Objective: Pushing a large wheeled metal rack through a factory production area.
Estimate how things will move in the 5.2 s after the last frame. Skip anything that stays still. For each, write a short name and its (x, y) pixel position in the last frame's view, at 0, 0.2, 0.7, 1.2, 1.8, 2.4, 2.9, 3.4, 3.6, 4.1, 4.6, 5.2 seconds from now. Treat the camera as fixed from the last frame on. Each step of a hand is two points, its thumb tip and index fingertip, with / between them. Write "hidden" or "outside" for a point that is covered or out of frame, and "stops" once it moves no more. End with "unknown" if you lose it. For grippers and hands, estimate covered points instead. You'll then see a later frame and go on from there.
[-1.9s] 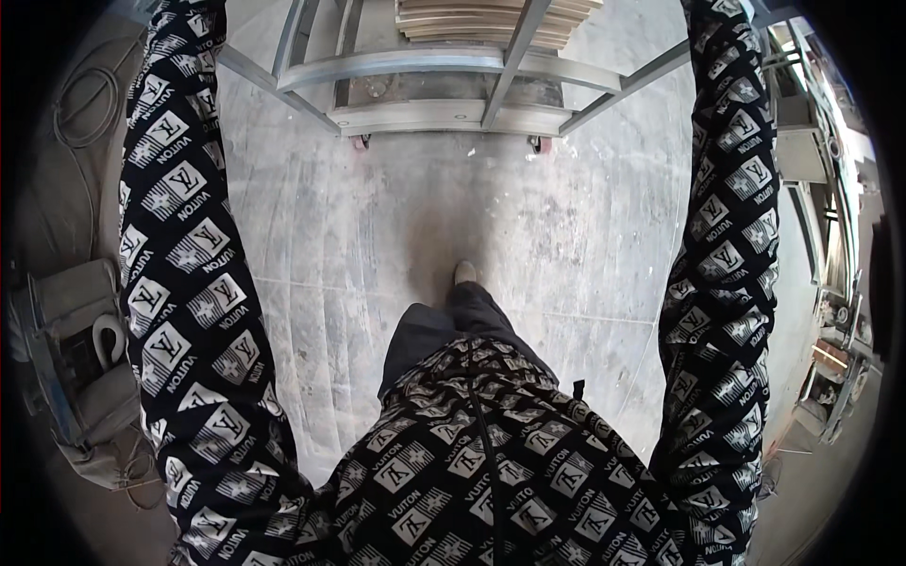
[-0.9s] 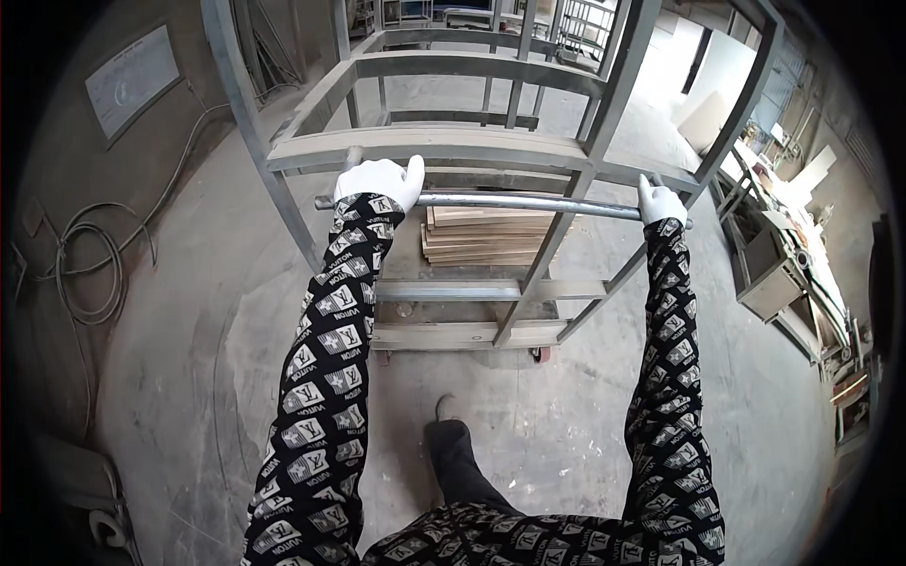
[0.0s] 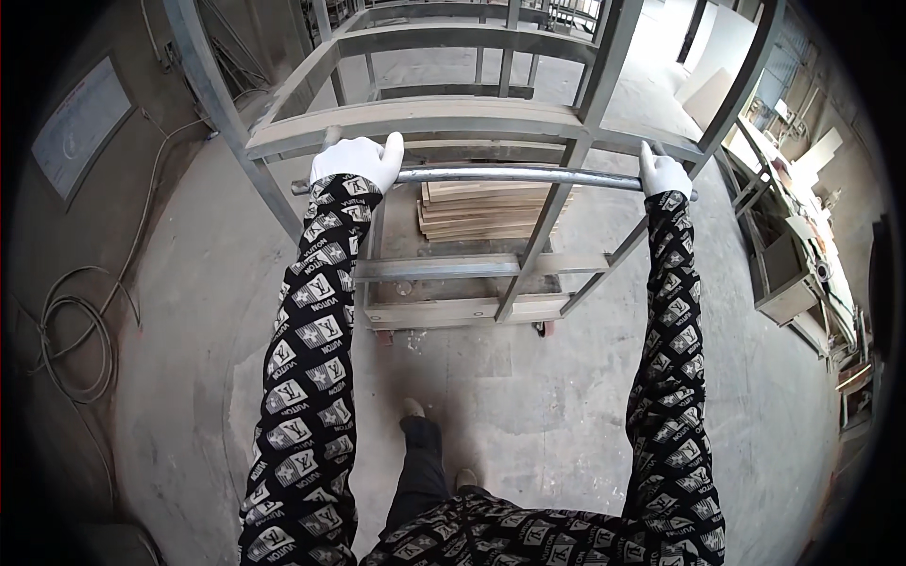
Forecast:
large wheeled metal rack: (481, 130) (468, 132) (467, 128) (520, 128) (555, 131) (514, 124) (513, 127) (487, 125) (498, 132) (473, 128) (495, 126) (474, 98)
left hand: (399, 138)/(378, 170) (400, 139)/(379, 170) (389, 140)/(374, 172) (401, 136)/(378, 169) (394, 134)/(372, 169) (397, 136)/(373, 169) (386, 145)/(364, 166) (376, 141)/(356, 170) (387, 146)/(368, 171) (366, 140)/(347, 168) (381, 144)/(371, 166) (406, 116)/(392, 143)
right hand: (642, 147)/(644, 170) (643, 148)/(645, 172) (641, 152)/(645, 173) (656, 151)/(657, 179) (663, 153)/(660, 180) (663, 155)/(660, 185) (667, 157)/(663, 187) (667, 154)/(665, 187) (670, 160)/(667, 191) (658, 153)/(658, 185) (661, 162)/(660, 194) (645, 138)/(650, 168)

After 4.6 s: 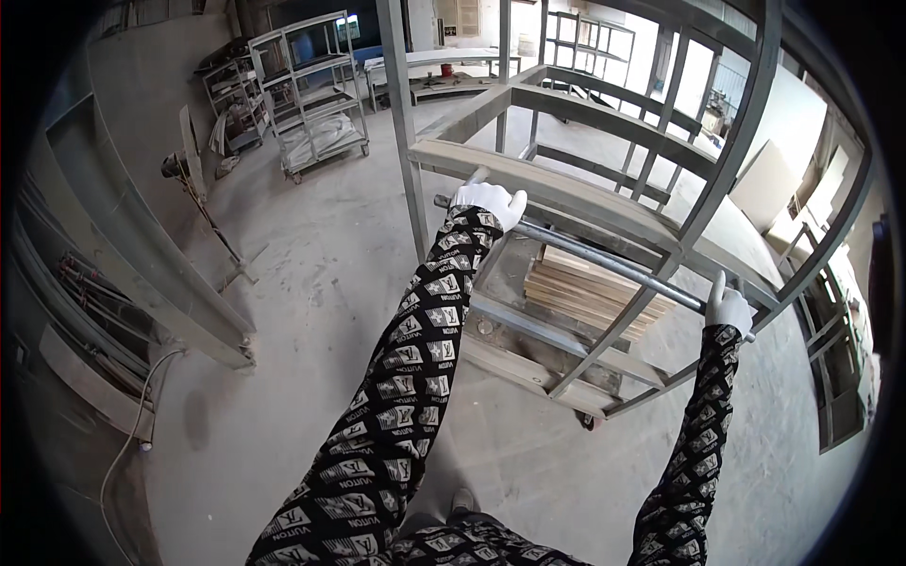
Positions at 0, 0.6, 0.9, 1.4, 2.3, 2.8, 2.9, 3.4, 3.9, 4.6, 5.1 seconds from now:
large wheeled metal rack: (602, 209) (597, 182) (603, 188) (597, 176) (637, 220) (692, 312) (684, 305) (661, 307) (669, 293) (669, 297) (646, 292)
left hand: (520, 196)/(508, 208) (543, 182)/(528, 197) (549, 181)/(535, 198) (528, 155)/(513, 164) (554, 190)/(531, 199) (677, 352)/(644, 360) (674, 351)/(641, 367) (615, 334)/(581, 352) (546, 314)/(509, 313) (600, 323)/(567, 337) (636, 341)/(614, 357)
right hand: (721, 272)/(716, 301) (721, 251)/(721, 280) (726, 258)/(725, 287) (700, 237)/(696, 266) (713, 267)/(707, 284) (740, 289)/(725, 290) (733, 285)/(720, 288) (719, 299)/(707, 302) (718, 310)/(705, 321) (718, 305)/(708, 321) (727, 299)/(715, 311)

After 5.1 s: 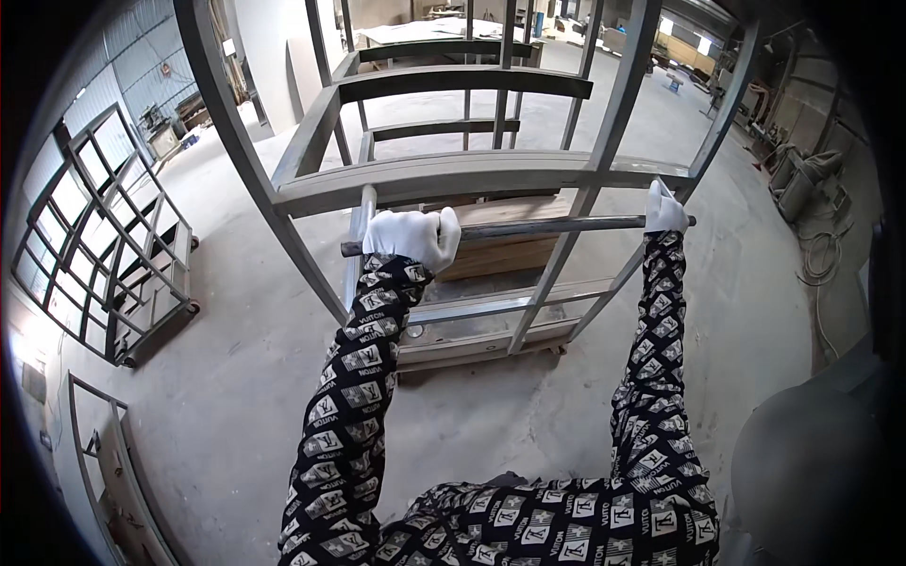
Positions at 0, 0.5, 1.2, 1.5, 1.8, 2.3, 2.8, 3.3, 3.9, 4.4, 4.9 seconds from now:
large wheeled metal rack: (488, 180) (499, 178) (509, 167) (498, 170) (480, 167) (463, 177) (464, 238) (471, 259) (483, 262) (493, 267) (473, 286)
left hand: (442, 216)/(432, 242) (394, 198)/(377, 223) (336, 189)/(324, 216) (338, 194)/(326, 221) (376, 180)/(363, 209) (371, 205)/(366, 225) (368, 197)/(357, 213) (344, 209)/(344, 209) (340, 202)/(335, 204) (344, 186)/(327, 215) (353, 183)/(345, 222)
right hand: (654, 184)/(651, 207) (624, 179)/(624, 203) (600, 182)/(607, 208) (599, 184)/(604, 211) (614, 171)/(618, 198) (622, 184)/(624, 213) (611, 173)/(620, 194) (608, 175)/(615, 202) (604, 175)/(612, 204) (600, 181)/(609, 207) (591, 184)/(610, 198)

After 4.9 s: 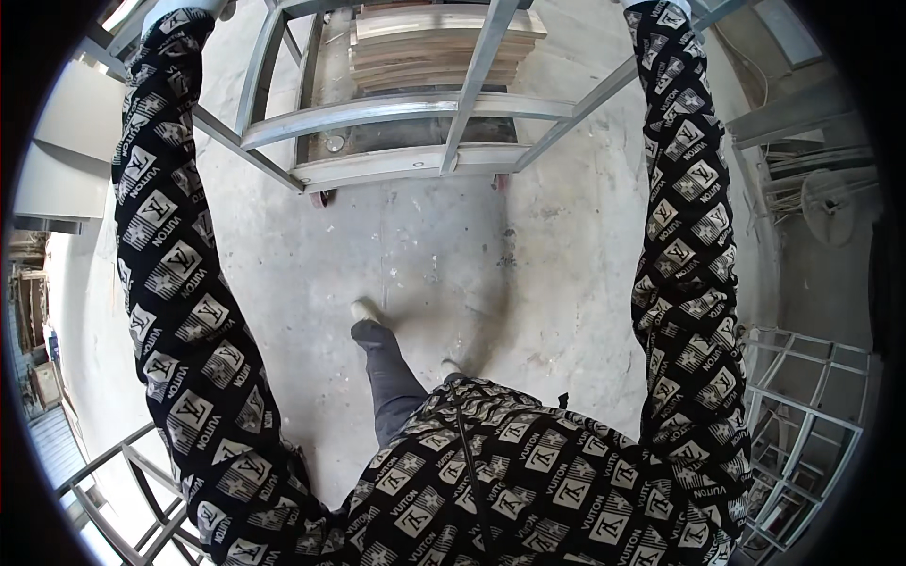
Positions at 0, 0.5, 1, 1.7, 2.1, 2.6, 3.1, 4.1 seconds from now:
large wheeled metal rack: (425, 50) (371, 48) (404, 38) outside outside outside outside outside
left hand: outside/(233, 1) outside outside outside outside outside outside outside
right hand: outside outside outside outside outside/(657, 4) outside outside outside

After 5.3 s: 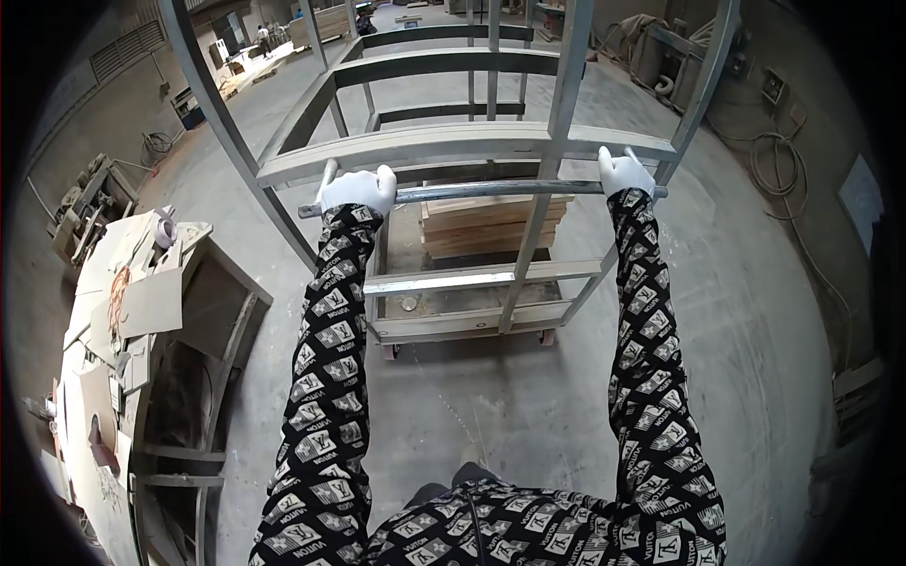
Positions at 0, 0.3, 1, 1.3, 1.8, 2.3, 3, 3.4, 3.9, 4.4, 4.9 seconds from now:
left hand: (373, 176)/(369, 177) (373, 171)/(364, 192) (384, 167)/(371, 195) (373, 168)/(360, 192) (381, 160)/(368, 187) (395, 176)/(383, 204) (377, 172)/(369, 197) (387, 175)/(382, 201) (381, 171)/(371, 194) (359, 170)/(351, 192) (379, 174)/(368, 195)
right hand: (602, 149)/(603, 168) (600, 156)/(602, 177) (610, 153)/(612, 177) (597, 150)/(600, 173) (606, 145)/(609, 167) (608, 150)/(613, 173) (594, 143)/(599, 168) (599, 148)/(605, 173) (592, 142)/(597, 165) (582, 142)/(588, 167) (587, 154)/(590, 163)

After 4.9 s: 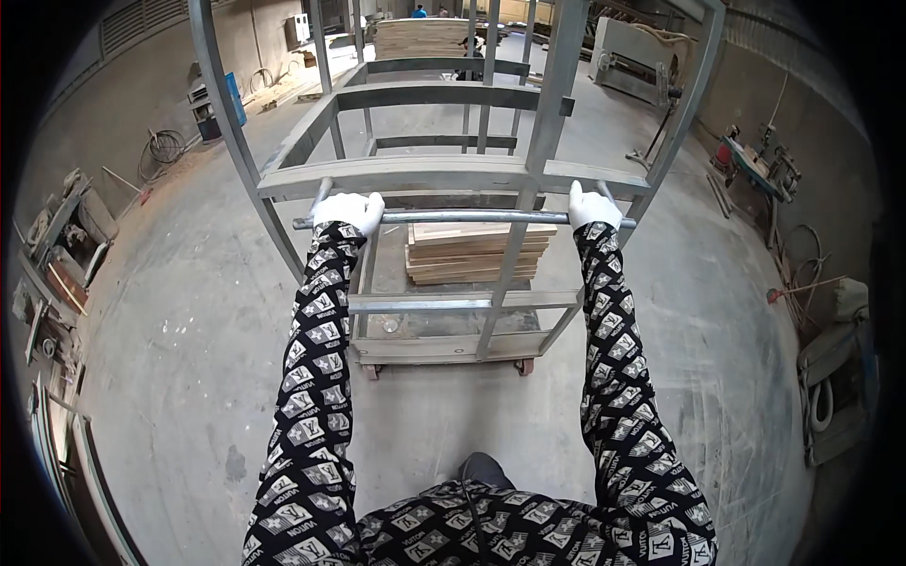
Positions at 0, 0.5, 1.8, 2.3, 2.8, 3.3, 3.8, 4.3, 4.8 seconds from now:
large wheeled metal rack: (456, 178) (461, 180) (455, 177) (449, 173) (451, 176) (459, 180) (471, 170) (420, 170) (410, 193)
left hand: (371, 194)/(359, 212) (355, 201)/(346, 216) (344, 190)/(335, 212) (323, 206)/(323, 209) (337, 195)/(332, 204) (368, 195)/(359, 214) (362, 193)/(353, 213) (285, 211)/(284, 227) (223, 252)/(223, 246)
right hand: (575, 190)/(577, 199) (566, 187)/(569, 212) (560, 184)/(563, 209) (539, 187)/(543, 196) (558, 191)/(560, 191) (569, 189)/(573, 199) (556, 186)/(561, 200) (590, 445)/(592, 444) (602, 492)/(602, 495)

